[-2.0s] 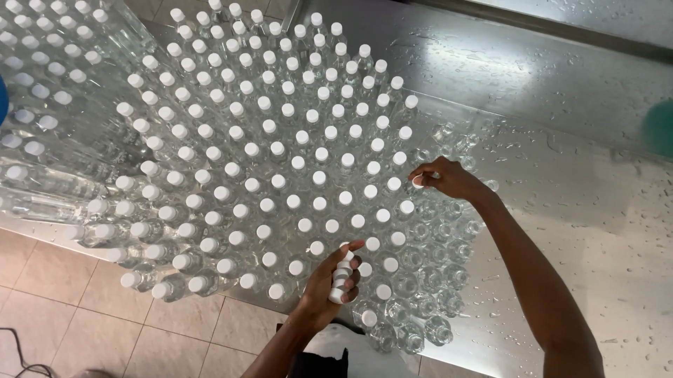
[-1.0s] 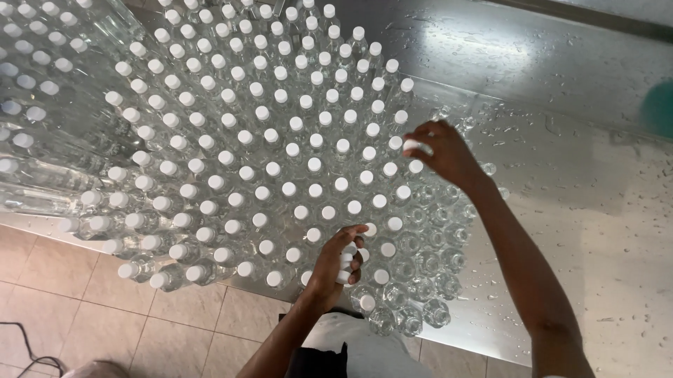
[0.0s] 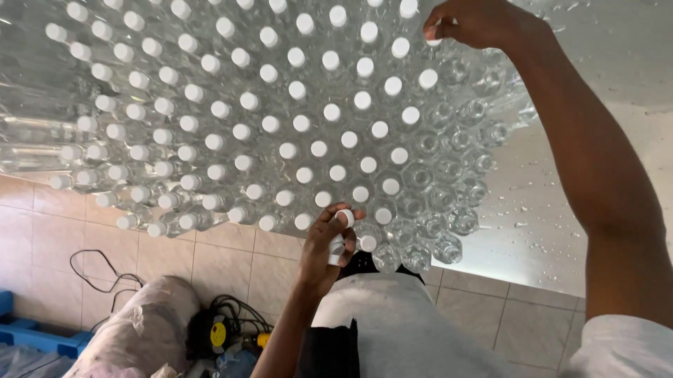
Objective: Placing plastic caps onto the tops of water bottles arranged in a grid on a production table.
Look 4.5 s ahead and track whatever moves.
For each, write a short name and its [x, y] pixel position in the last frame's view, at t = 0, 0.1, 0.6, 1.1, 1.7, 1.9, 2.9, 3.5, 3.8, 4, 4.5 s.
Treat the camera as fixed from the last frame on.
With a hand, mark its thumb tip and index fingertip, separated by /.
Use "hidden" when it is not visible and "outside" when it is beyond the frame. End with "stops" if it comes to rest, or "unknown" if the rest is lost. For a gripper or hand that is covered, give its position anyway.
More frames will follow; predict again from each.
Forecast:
handful of white caps: [339, 239] [344, 247] [340, 284] [316, 264] [325, 279] [335, 286] [355, 287] [358, 283] [337, 273] [337, 271] hidden
white bottle cap: [345, 217] [352, 225] [360, 263] [396, 262] [393, 254] [395, 252] hidden hidden [392, 263] stops
white bottle cap: hidden hidden hidden hidden hidden hidden [374, 286] [384, 299] [412, 237] [410, 230] [408, 226]
left hand: [344, 216]/[348, 212] [349, 224]/[355, 216] [358, 253]/[365, 247] [312, 237]/[319, 243] [327, 269]/[340, 264] [334, 275]/[350, 267] [363, 288]/[381, 266] [372, 283]/[385, 268] [336, 257]/[356, 252] [335, 263]/[351, 248] [354, 268]/[367, 249]
right hand: [431, 36]/[428, 29] [422, 46]/[428, 29] [356, 280]/[350, 254] [386, 272]/[393, 252] [390, 257]/[392, 248] [394, 250]/[395, 243] [372, 318]/[377, 297] [379, 304]/[381, 293] [406, 241]/[404, 228] [405, 236]/[406, 226] [402, 227]/[406, 222]

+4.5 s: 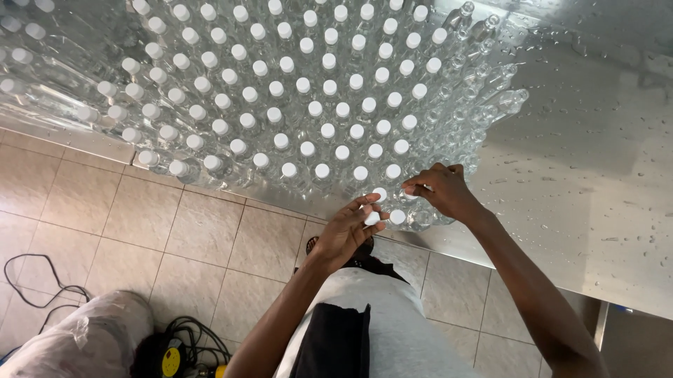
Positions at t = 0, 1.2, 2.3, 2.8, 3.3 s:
white bottle cap: [371, 217] [420, 166] stops
white bottle cap: hidden [356, 208] [398, 203] [427, 141] [427, 144]
left hand: [367, 209]/[378, 198] [357, 208]/[358, 199] [399, 198]/[398, 195] [316, 191]/[323, 183] [153, 314]/[141, 330]
right hand: [406, 190]/[408, 190] [413, 167]/[413, 161] [401, 215]/[393, 193] [422, 151]/[419, 136] [428, 141]/[417, 140]

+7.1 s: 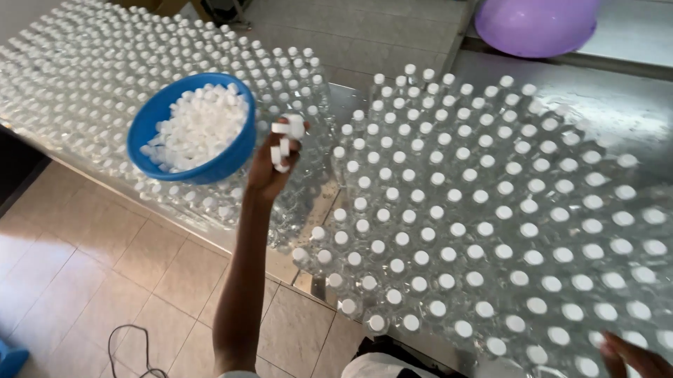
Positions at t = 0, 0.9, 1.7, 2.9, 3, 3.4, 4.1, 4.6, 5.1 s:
handful of white caps: [285, 142] [597, 361] [643, 377] outside [594, 373] [581, 362] outside outside outside
white bottle cap: [596, 339] outside stops
white bottle cap: hidden [665, 341] [665, 306] outside stops
white bottle cap: hidden hidden hidden [613, 360] [671, 339] outside stops
left hand: [276, 128]/[283, 122] [602, 349]/[614, 343] [652, 358]/[645, 352] [596, 345]/[602, 348] [603, 353]/[606, 354] [584, 341]/[588, 336] outside outside [639, 358]/[630, 344]
right hand: [603, 353]/[609, 331] [654, 352]/[648, 327] [660, 303]/[649, 299] outside/[633, 350] [660, 351]/[669, 325] [665, 285]/[664, 273] outside/[661, 276] outside [669, 245]/[660, 237]

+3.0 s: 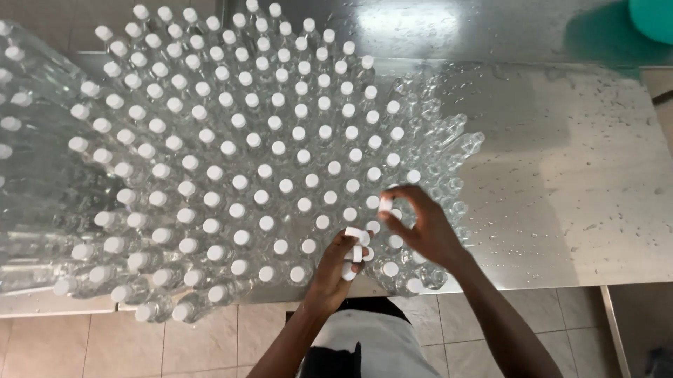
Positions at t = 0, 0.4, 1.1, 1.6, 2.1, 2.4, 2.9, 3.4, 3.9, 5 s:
handful of white caps: [354, 253] [342, 250] [402, 239] [415, 252] [379, 246] [377, 244] [395, 235] [398, 240] [383, 230] [385, 223]
white bottle cap: [386, 204] [417, 149] stops
white bottle cap: hidden hidden hidden [415, 222] [414, 118] stops
white bottle cap: hidden hidden hidden hidden hidden hidden hidden [402, 208] [417, 91] [412, 94]
left hand: [356, 235]/[361, 234] [338, 233]/[346, 226] [398, 221]/[404, 214] [415, 226]/[426, 219] [375, 227]/[375, 217] [373, 227]/[374, 219] [386, 213]/[392, 218] [392, 203]/[396, 208] [376, 207]/[377, 208] [379, 201]/[384, 198]
right hand: [381, 217]/[383, 194] [408, 156]/[410, 146] [410, 144]/[407, 149] [415, 231]/[399, 224] [406, 122]/[405, 117] [414, 117]/[407, 118] [414, 116]/[408, 121] [402, 223]/[394, 209] [417, 100]/[407, 87] [411, 92]/[407, 91]

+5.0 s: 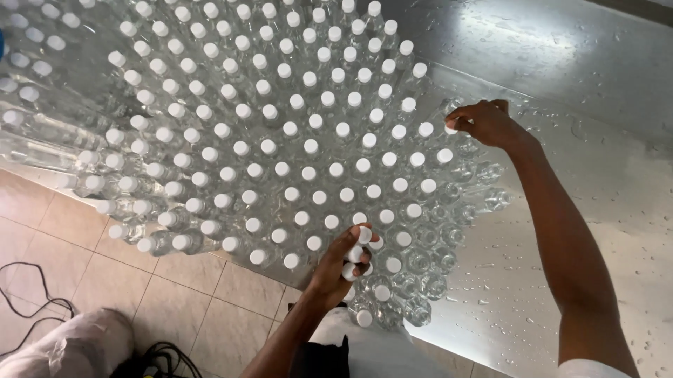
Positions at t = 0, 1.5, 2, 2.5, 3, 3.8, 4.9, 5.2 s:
handful of white caps: [355, 253] [350, 260] [361, 259] [380, 277] [356, 266] [366, 266] [363, 273] [355, 271]
white bottle cap: hidden hidden [366, 238] [391, 246] [485, 114] [479, 117] [485, 116] [485, 116]
left hand: [357, 230]/[369, 226] [351, 236]/[359, 236] [351, 227]/[375, 236] [382, 236]/[401, 249] [361, 246]/[364, 243] [374, 248]/[383, 238] [360, 237]/[377, 247] [352, 247]/[363, 240]
right hand: [451, 124]/[449, 121] [451, 99]/[446, 99] [454, 95]/[452, 94] [387, 261]/[374, 240] [467, 114]/[488, 130] [477, 109]/[470, 116] [462, 142]/[475, 133] [475, 131]/[466, 133]

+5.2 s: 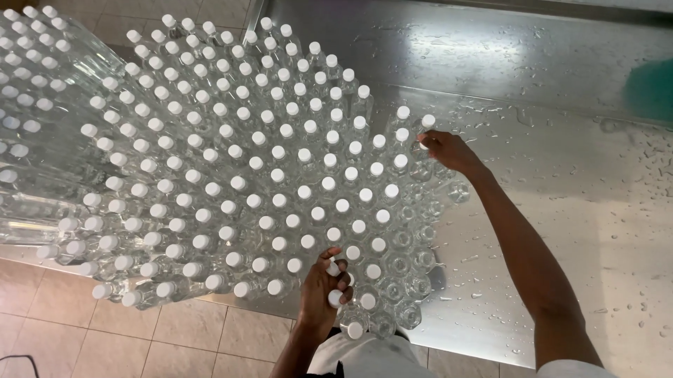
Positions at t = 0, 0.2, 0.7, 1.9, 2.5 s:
white bottle cap: hidden hidden [360, 265] [426, 167] [426, 167]
white bottle cap: hidden hidden hidden [340, 286] [370, 268]
left hand: [328, 261]/[338, 253] [340, 261]/[345, 255] [372, 269]/[355, 259] [342, 277]/[344, 271] [379, 276]/[366, 261]
right hand: [423, 136]/[417, 139] [422, 141]/[416, 145] [416, 154]/[427, 141] [419, 160]/[418, 164] [412, 183]/[407, 177]

